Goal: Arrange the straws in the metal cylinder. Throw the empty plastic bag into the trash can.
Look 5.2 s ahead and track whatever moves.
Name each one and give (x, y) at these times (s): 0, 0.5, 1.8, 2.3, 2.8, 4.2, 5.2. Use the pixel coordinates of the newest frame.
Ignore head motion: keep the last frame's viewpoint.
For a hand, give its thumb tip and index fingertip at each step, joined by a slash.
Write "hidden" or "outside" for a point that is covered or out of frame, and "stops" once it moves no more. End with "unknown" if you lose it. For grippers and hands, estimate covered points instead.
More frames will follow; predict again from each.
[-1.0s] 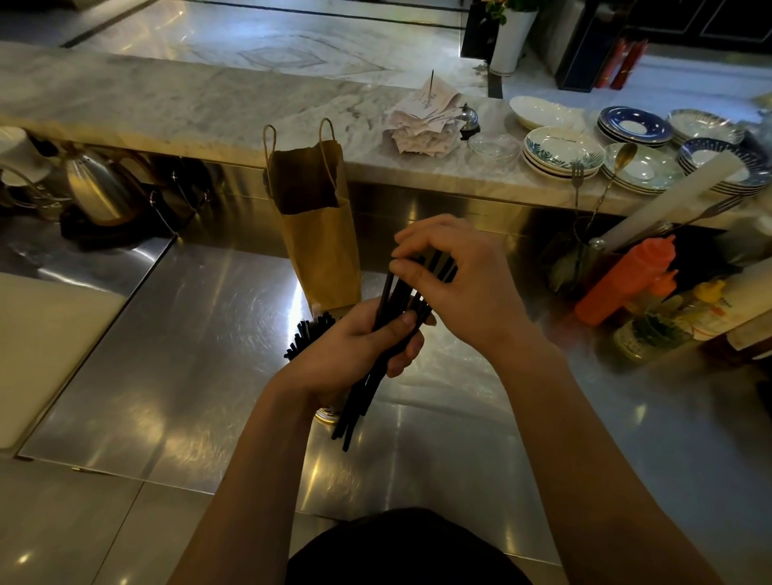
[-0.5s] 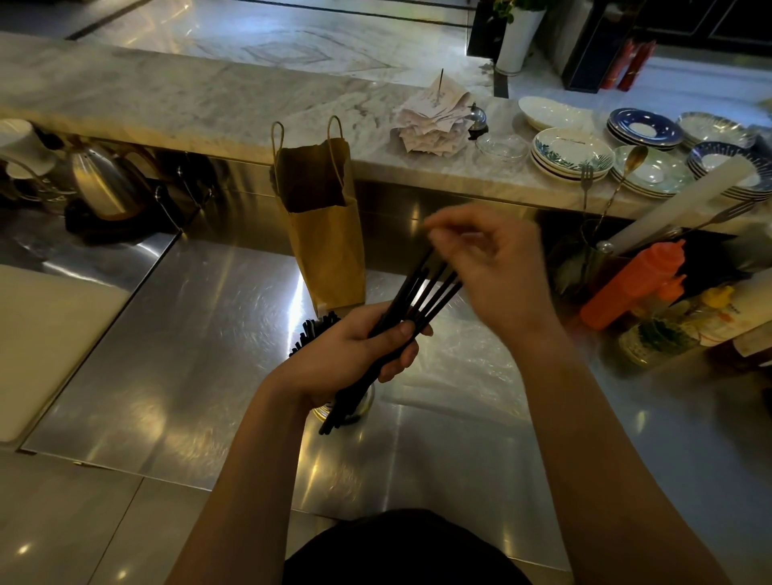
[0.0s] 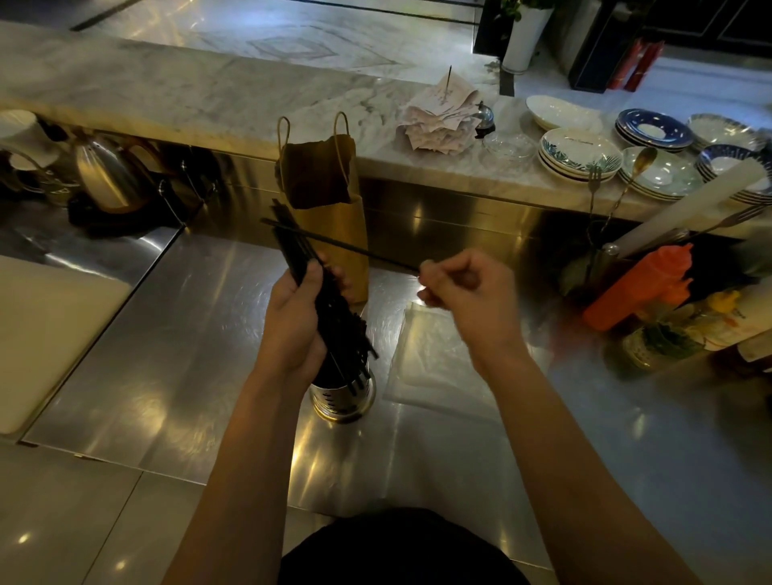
bundle of black straws: (321, 296) (290, 285) (342, 310) (342, 336) (347, 333) (325, 344) (325, 344)
clear plastic bag: (449, 362) (449, 362) (449, 362) (449, 362) (449, 362) (484, 357) (531, 432)
left hand: (315, 264)/(332, 259) (277, 252)/(289, 236) (339, 313)/(337, 292) (338, 321)/(336, 301) (350, 309)/(347, 289) (468, 372)/(465, 367) (425, 395)/(451, 394)
right hand: (423, 273)/(428, 277) (353, 321)/(362, 327) (339, 298)/(344, 279) (336, 299)/(332, 299) (411, 291)/(408, 280) (496, 340)/(505, 336) (559, 364)/(565, 361)

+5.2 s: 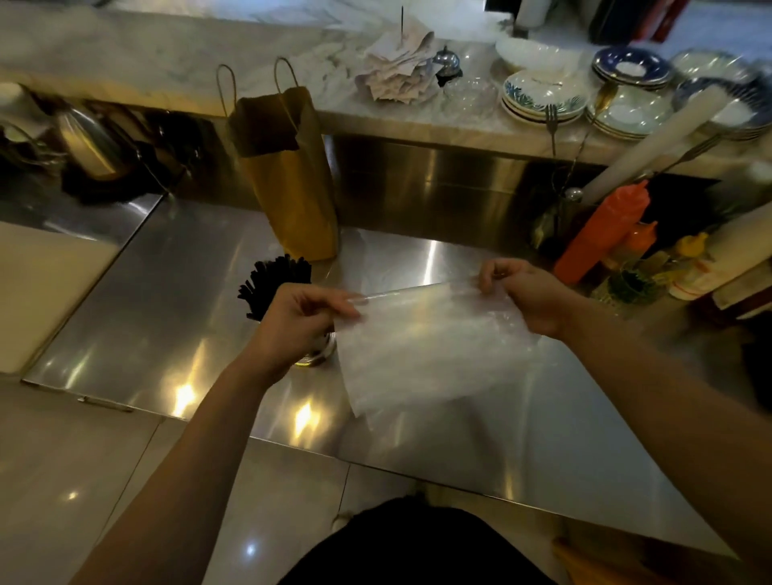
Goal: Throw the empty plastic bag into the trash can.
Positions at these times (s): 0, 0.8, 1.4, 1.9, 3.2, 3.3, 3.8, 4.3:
clear plastic bag: (432, 347) (258, 422) (247, 401) (260, 393) outside outside hidden outside
left hand: (343, 319)/(360, 315) (254, 378)/(266, 380) (231, 367)/(240, 369) (217, 390)/(231, 366) outside unknown
right hand: (483, 294)/(482, 288) (334, 300)/(325, 300) (281, 369)/(287, 348) (311, 348)/(288, 335) outside outside unknown

